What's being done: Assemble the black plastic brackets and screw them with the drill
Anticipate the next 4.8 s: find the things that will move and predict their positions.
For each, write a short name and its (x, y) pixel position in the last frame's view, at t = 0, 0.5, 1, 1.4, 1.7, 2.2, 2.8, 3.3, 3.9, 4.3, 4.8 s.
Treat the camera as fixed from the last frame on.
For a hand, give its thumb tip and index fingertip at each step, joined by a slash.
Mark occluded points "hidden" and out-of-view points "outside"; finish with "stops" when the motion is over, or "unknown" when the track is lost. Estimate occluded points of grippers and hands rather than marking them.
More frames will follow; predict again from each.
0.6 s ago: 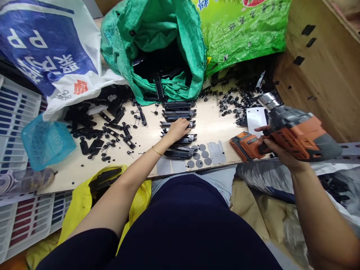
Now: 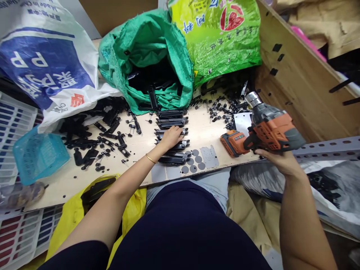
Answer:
small stack of black brackets: (177, 134) (177, 134) (179, 133) (183, 153) (173, 182) (185, 156) (183, 170) (184, 151) (182, 161) (183, 155) (189, 173)
left hand: (182, 136)/(182, 133) (173, 137)/(172, 135) (174, 138)/(172, 138) (177, 155)/(176, 153) (170, 172)/(186, 178) (186, 166)/(186, 147) (185, 167)/(188, 165) (184, 156)/(177, 135) (181, 165)/(182, 148) (179, 166)/(175, 145) (182, 175)/(186, 154)
right hand: (253, 148)/(258, 133) (242, 101)/(247, 90) (181, 126)/(177, 127) (185, 148)/(186, 149) (185, 172)/(185, 169) (200, 146)/(198, 148) (187, 157)/(196, 159) (183, 142)/(191, 144) (183, 155)/(191, 157) (183, 146)/(186, 158) (193, 156)/(197, 171)

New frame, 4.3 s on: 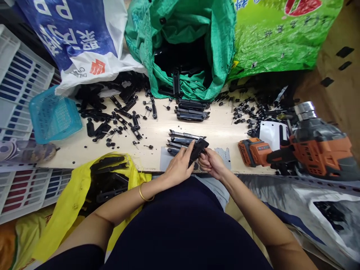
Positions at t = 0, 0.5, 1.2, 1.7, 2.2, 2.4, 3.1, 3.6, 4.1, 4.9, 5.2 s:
small stack of black brackets: (195, 152) (198, 169) (193, 172) (178, 190) (139, 184) hidden hidden hidden hidden hidden hidden
bunch of black brackets: (192, 115) (192, 115) (192, 115) (192, 115) (192, 115) (192, 115) (192, 115) (191, 114) (195, 122) (170, 137) (160, 127)
left hand: (193, 164)/(194, 141) (193, 173)/(203, 153) (191, 188)/(189, 166) (171, 209)/(169, 187) (126, 207)/(123, 186) (110, 205)/(106, 186) (188, 160)/(193, 137) (188, 160)/(193, 137) (194, 126)/(193, 117) (175, 145)/(164, 140) (165, 136)/(156, 129)
right hand: (202, 145)/(203, 158) (209, 157)/(210, 173) (202, 171)/(203, 183) (176, 200)/(180, 204) (176, 193)/(177, 195) (199, 173)/(202, 176) (193, 157)/(195, 158) (203, 114)/(202, 113) (202, 120)/(201, 119) (171, 134)/(180, 136) (166, 109)/(170, 129)

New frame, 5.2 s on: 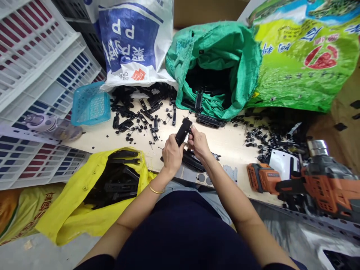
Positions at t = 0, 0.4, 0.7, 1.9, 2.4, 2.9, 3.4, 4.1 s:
bunch of black brackets: (182, 134) (186, 143) (187, 150) (196, 155) (172, 148) (113, 187) stops
pair of black brackets: (209, 121) (209, 121) (206, 123) (211, 146) (183, 138) hidden hidden hidden
yellow woven bag: (101, 194) (101, 194) (101, 194) (101, 194) (101, 194) (101, 194) (109, 192) (105, 198)
left hand: (183, 143)/(177, 136) (186, 149)/(181, 138) (185, 158)/(183, 143) (190, 143)/(196, 147) (157, 140)/(170, 141) (110, 186)/(108, 187) (90, 179)/(81, 178) unknown
right hand: (192, 120)/(191, 138) (203, 127)/(201, 140) (210, 130)/(212, 125) (205, 147)/(204, 149) (172, 148)/(172, 144) (122, 190)/(126, 171) (136, 212)/(136, 197) (142, 213)/(139, 222)

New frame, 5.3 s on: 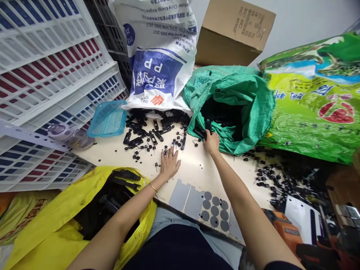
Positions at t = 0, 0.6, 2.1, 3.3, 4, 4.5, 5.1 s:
black plastic bracket housing: (207, 129) (216, 172) (219, 201) (211, 202) (214, 200) (216, 209) (218, 209)
small black link arm: hidden (184, 143) (197, 193) (204, 196) (209, 193) stops
small metal hammer: hidden hidden hidden (304, 208) (304, 208) (304, 208) (259, 203)
left hand: (179, 160)/(177, 151) (179, 146)/(180, 143) (198, 198)/(198, 191) (204, 198)/(204, 192) (210, 193)/(212, 189) stops
right hand: (204, 139)/(206, 130) (215, 183)/(221, 172) (221, 212)/(220, 201) (209, 204)/(209, 192) (212, 204)/(214, 189) (227, 191)/(226, 183) (265, 160)/(263, 157)

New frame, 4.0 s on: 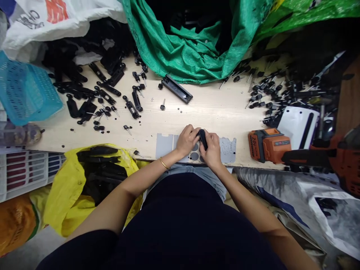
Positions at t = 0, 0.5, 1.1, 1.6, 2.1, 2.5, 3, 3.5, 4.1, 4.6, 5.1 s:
black plastic bracket housing: (203, 140) (207, 147) (209, 146) (187, 140) (189, 128) (194, 138) (195, 146) (196, 156) (203, 156) (201, 144) (200, 142)
small black link arm: (197, 134) (196, 135) (197, 134) (174, 130) (182, 153) (190, 162) (198, 177) (194, 188) (194, 190) (186, 169) (183, 166)
small metal hammer: (322, 116) (322, 116) (252, 129) (219, 135) (219, 132) (220, 132) (219, 129) (216, 140) (229, 141) (228, 132) (228, 134)
left hand: (198, 134)/(200, 129) (198, 134)/(201, 129) (199, 134)/(202, 129) (175, 136)/(175, 126) (192, 135)/(189, 132) (200, 142)/(199, 141) (199, 152)/(199, 146) (197, 164)/(199, 155) (196, 166)/(198, 157) (197, 148)/(198, 142) (194, 145)/(196, 140)
right hand: (202, 143)/(201, 129) (216, 125)/(215, 117) (271, 64)/(269, 59) (237, 137)/(231, 131) (208, 131)/(204, 131) (209, 137)/(209, 135) (206, 137)/(203, 136) (202, 145)/(203, 148) (210, 141)/(208, 152) (213, 128)/(208, 137) (212, 129)/(207, 136)

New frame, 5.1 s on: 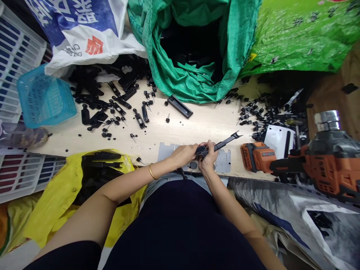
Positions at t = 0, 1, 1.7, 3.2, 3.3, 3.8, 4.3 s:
black plastic bracket housing: (199, 151) (190, 142) (190, 142) (188, 139) (188, 139) (186, 138) (184, 136)
small black link arm: (183, 174) (175, 148) (175, 148) hidden hidden hidden hidden
small metal hammer: (223, 143) (219, 151) stops
small black-headed pin: (168, 120) (169, 117) (170, 132) hidden hidden hidden hidden
left hand: (193, 154)/(195, 149) (164, 123)/(172, 120) (173, 132)/(172, 129) (174, 145)/(173, 132) (174, 146)/(173, 131) (172, 143)/(172, 129) (173, 141)/(173, 129)
right hand: (209, 139)/(205, 146) (225, 120)/(225, 117) (204, 145)/(202, 142) (205, 150)/(200, 138) (204, 150)/(200, 138) (189, 148)/(188, 133) (181, 139)/(171, 129)

